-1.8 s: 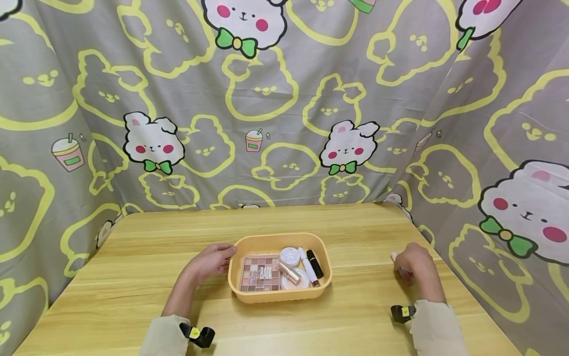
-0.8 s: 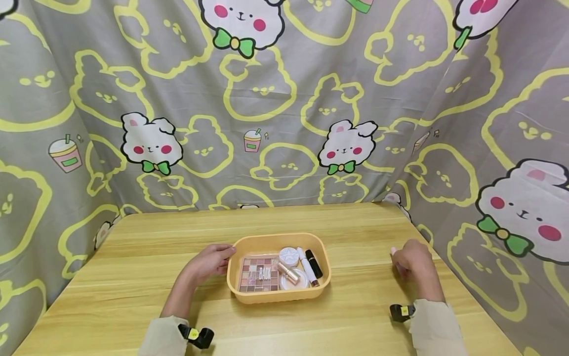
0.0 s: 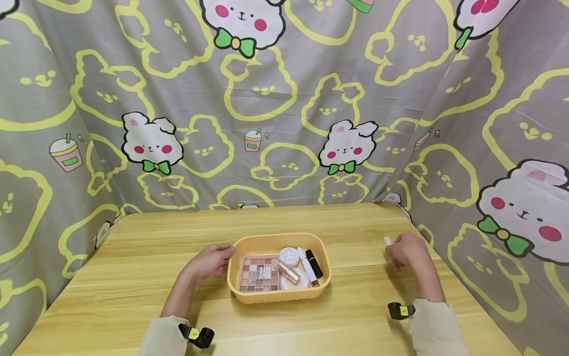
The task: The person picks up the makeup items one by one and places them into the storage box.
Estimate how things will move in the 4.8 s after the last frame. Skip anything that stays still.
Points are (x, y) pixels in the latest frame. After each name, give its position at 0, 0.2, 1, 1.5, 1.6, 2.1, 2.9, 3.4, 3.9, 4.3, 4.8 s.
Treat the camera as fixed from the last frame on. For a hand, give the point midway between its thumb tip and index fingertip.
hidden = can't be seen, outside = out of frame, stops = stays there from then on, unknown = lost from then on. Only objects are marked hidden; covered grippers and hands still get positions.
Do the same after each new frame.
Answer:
pink lip gloss tube: (390, 246) (387, 244) (375, 237) (368, 234) (367, 234) (359, 234) (344, 229) (333, 232) (320, 237) (309, 242) (298, 249)
right hand: (395, 257) (392, 255) (379, 244) (372, 240) (370, 240) (363, 240) (346, 232) (334, 236) (320, 241) (308, 246) (297, 253)

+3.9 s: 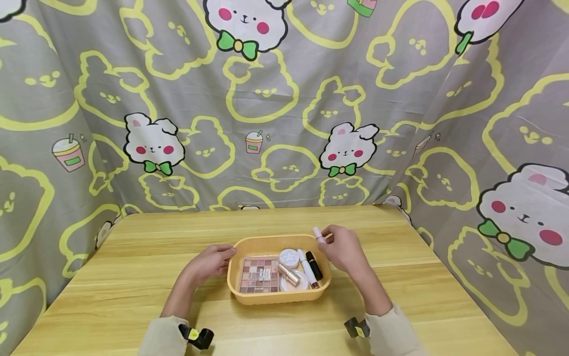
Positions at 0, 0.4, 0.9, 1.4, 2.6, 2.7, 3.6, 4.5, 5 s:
pink lip gloss tube: (320, 238) (309, 243) (298, 250) (285, 260) (280, 270) (280, 270) (280, 277) stops
right hand: (320, 242) (309, 248) (297, 254) (286, 266) (282, 278) (281, 278) (281, 280) (288, 277) (290, 271)

